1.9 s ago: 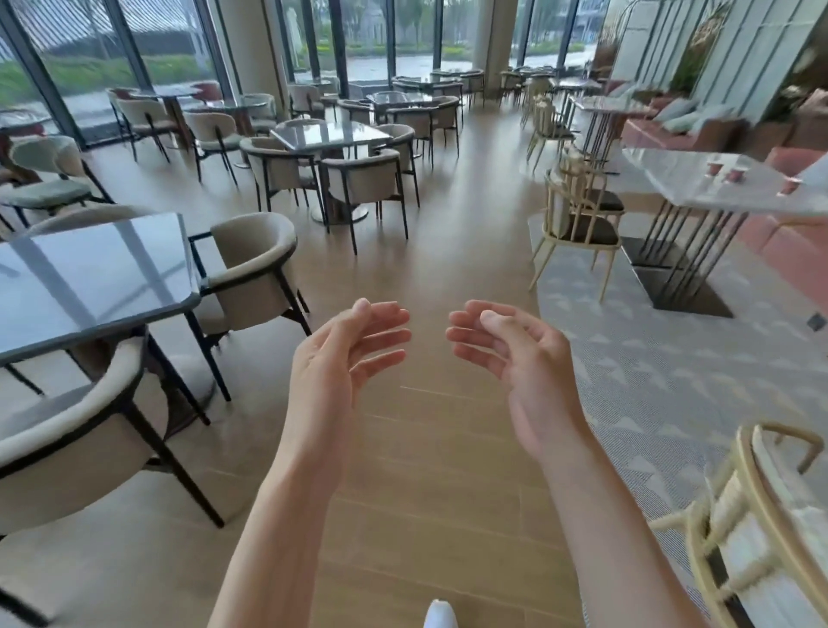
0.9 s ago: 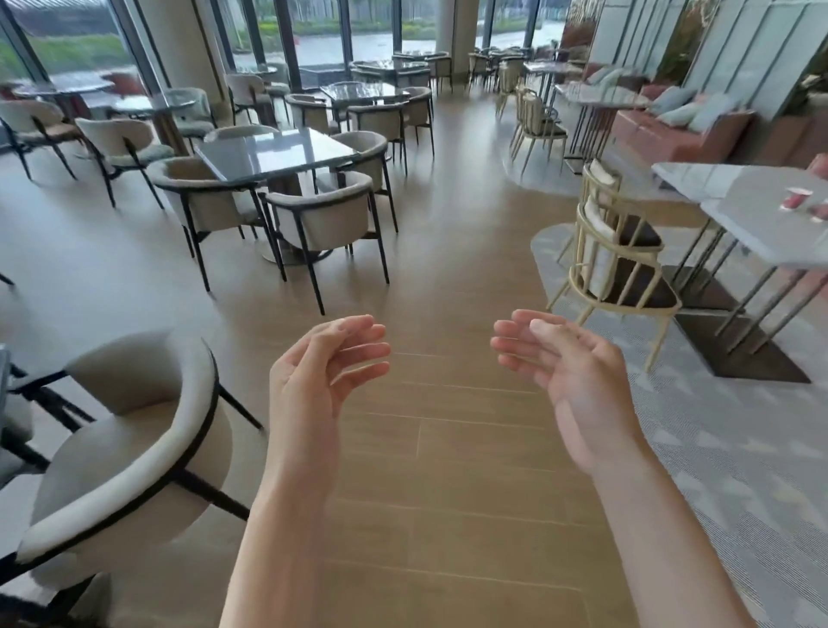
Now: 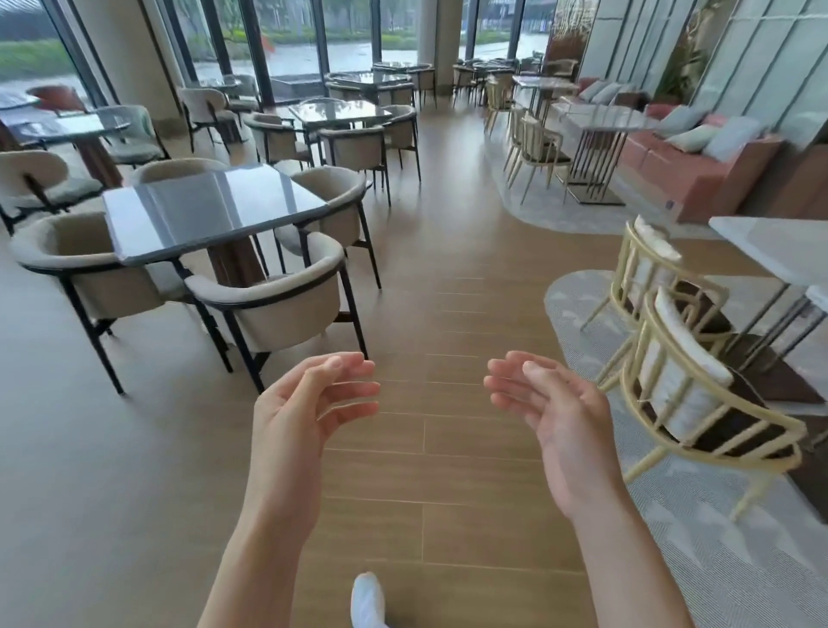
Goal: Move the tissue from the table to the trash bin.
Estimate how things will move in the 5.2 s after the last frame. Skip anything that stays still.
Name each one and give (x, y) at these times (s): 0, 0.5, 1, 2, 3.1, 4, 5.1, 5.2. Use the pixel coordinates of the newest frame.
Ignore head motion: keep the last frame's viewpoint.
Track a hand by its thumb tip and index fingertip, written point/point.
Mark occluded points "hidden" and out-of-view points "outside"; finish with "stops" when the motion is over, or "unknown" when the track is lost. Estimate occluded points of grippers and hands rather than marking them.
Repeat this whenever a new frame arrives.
left hand: (334, 370)/(365, 369) (398, 176)/(410, 174) (433, 135)/(441, 135) (446, 87)/(451, 86) (442, 65)/(446, 63) (451, 62)/(453, 60) (450, 51)/(452, 50) (450, 49)/(451, 49)
right hand: (527, 371)/(508, 363) (480, 184)/(471, 180) (486, 141)/(480, 138) (473, 89)/(469, 87) (464, 71)/(461, 70) (467, 62)/(465, 62) (463, 53)/(462, 52) (462, 53)/(460, 52)

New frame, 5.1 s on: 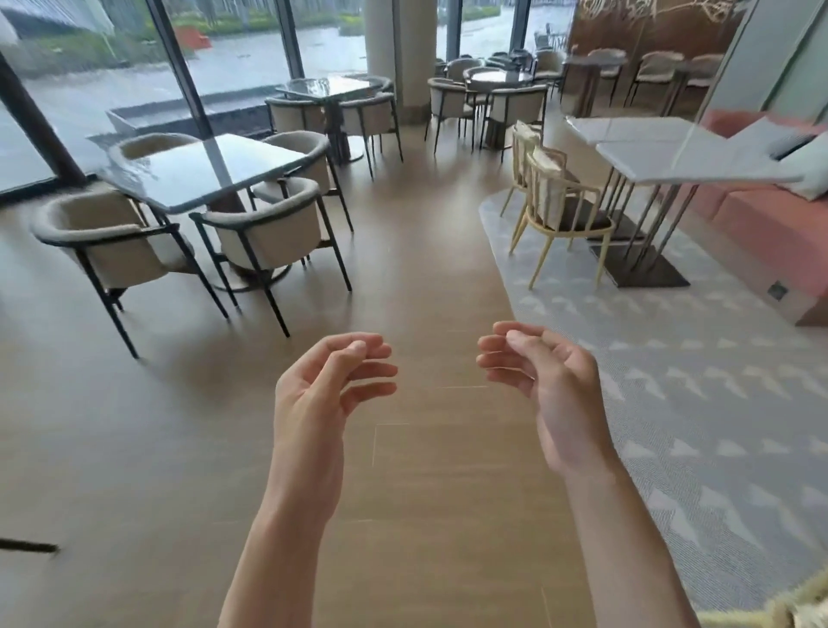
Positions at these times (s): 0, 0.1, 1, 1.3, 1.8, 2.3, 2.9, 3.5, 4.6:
left hand: (357, 353)/(381, 349) (358, 294)/(374, 293) (375, 128)/(382, 127) (377, 89)/(383, 86) (391, 75)/(395, 76) (414, 60)/(418, 61) (446, 48)/(449, 48) (479, 32)/(481, 33) (544, 21)/(547, 22)
right hand: (512, 340)/(495, 334) (487, 289)/(472, 284) (427, 131)/(422, 129) (422, 94)/(417, 92) (421, 83)/(418, 82) (443, 70)/(440, 68) (468, 57)/(465, 57) (496, 41)/(495, 40) (555, 28)/(555, 27)

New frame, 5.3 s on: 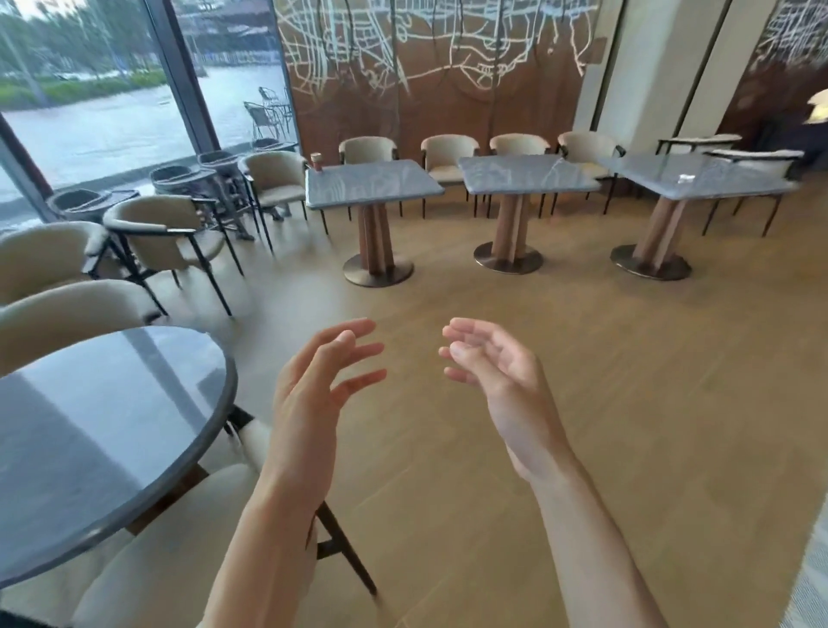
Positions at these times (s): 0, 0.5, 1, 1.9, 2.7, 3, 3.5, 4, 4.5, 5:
left hand: (349, 342)/(378, 328) (387, 178)/(399, 179) (365, 122)/(371, 125) (345, 102)/(350, 105) (478, 97)/(484, 102) (528, 107)/(532, 109) (609, 98)/(613, 100) (669, 98)/(671, 99) (692, 110)/(695, 110) (685, 150)/(687, 150)
right hand: (457, 347)/(449, 326) (415, 203)/(413, 199) (389, 137)/(387, 134) (370, 113)/(370, 111) (506, 112)/(508, 109) (548, 119)/(550, 117) (629, 108)/(631, 104) (692, 107)/(694, 104) (711, 117)/(713, 114) (690, 153)/(691, 155)

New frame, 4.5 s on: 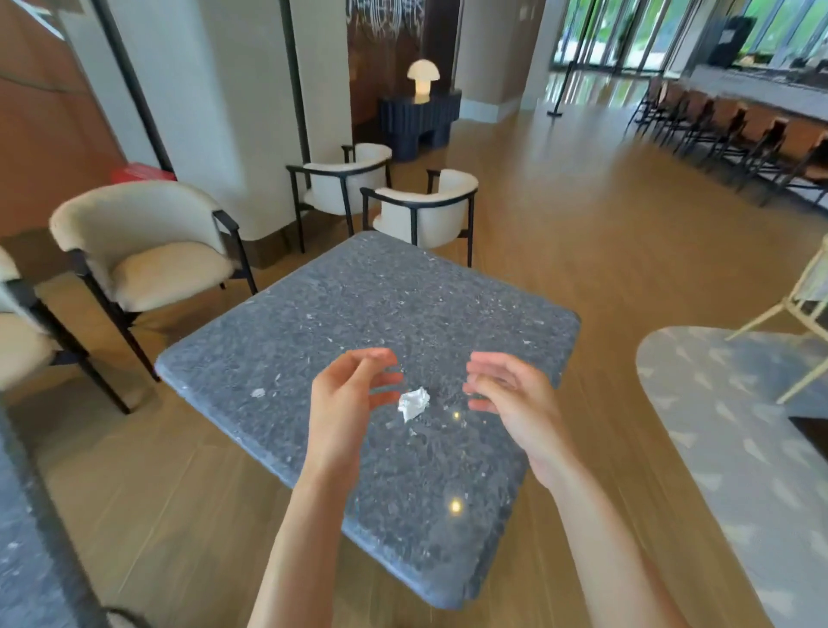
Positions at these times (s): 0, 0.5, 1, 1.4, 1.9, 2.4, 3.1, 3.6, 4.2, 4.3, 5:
crumpled white tissue: (413, 404) (413, 404) (413, 403) (377, 371) (283, 511) hidden hidden hidden hidden hidden hidden
left hand: (380, 359)/(393, 358) (386, 358)/(388, 354) (408, 392)/(407, 390) (381, 363)/(385, 355) (285, 522)/(280, 512) unknown
right hand: (472, 376)/(469, 358) (400, 361)/(399, 348) (402, 394)/(407, 395) (373, 372)/(371, 369) (282, 514)/(275, 507) unknown

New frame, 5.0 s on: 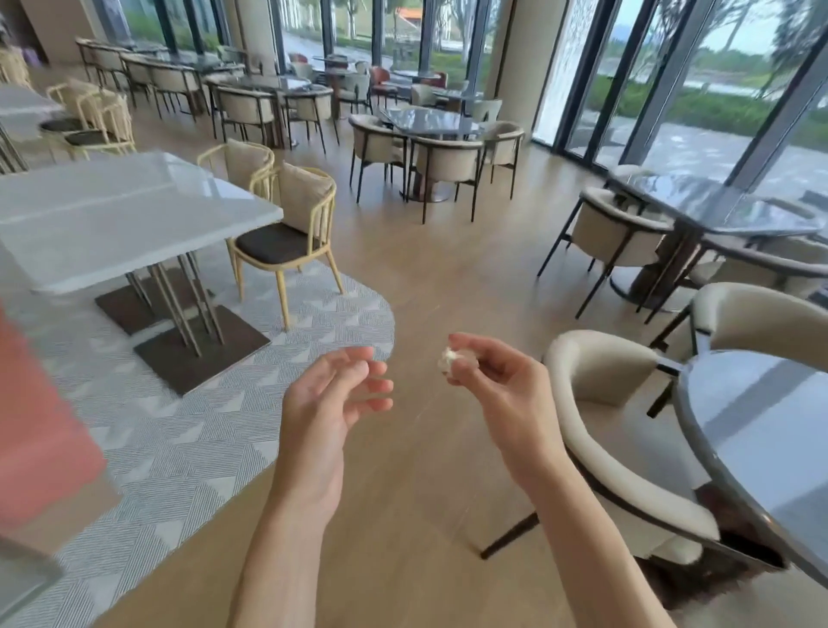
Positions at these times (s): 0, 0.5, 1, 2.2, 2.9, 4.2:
crumpled white tissue: (454, 363) (456, 192) (465, 124) (429, 80) (378, 74) (278, 57)
left hand: (361, 369)/(377, 359) (406, 187)/(415, 183) (434, 122)/(440, 118) (411, 79)/(415, 77) (362, 75)/(365, 72) (268, 55)/(269, 54)
right hand: (457, 361)/(449, 343) (456, 193)/(454, 182) (465, 123)/(464, 119) (428, 79)/(427, 76) (378, 74)/(377, 72) (277, 57)/(276, 56)

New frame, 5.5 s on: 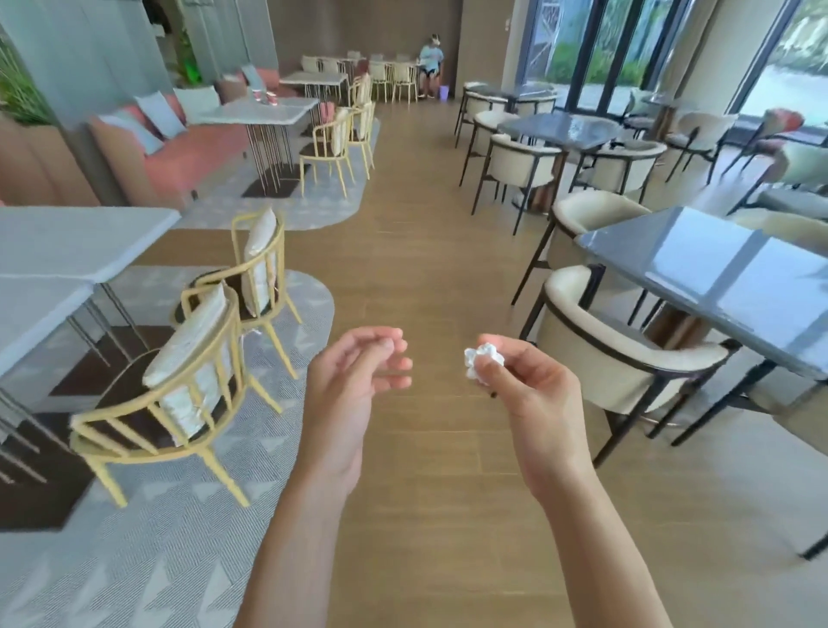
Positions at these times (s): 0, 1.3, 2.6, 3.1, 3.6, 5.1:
crumpled white tissue: (483, 361) (489, 121) (451, 71) (457, 70) (449, 63) (442, 48)
left hand: (385, 347)/(400, 341) (456, 108)/(461, 103) (432, 69)/(435, 67) (442, 69)/(445, 67) (437, 65)/(440, 63) (434, 49)/(435, 47)
right hand: (480, 358)/(477, 346) (488, 121)/(488, 118) (450, 70)/(450, 70) (457, 69)/(456, 68) (449, 62)/(449, 61) (442, 47)/(442, 47)

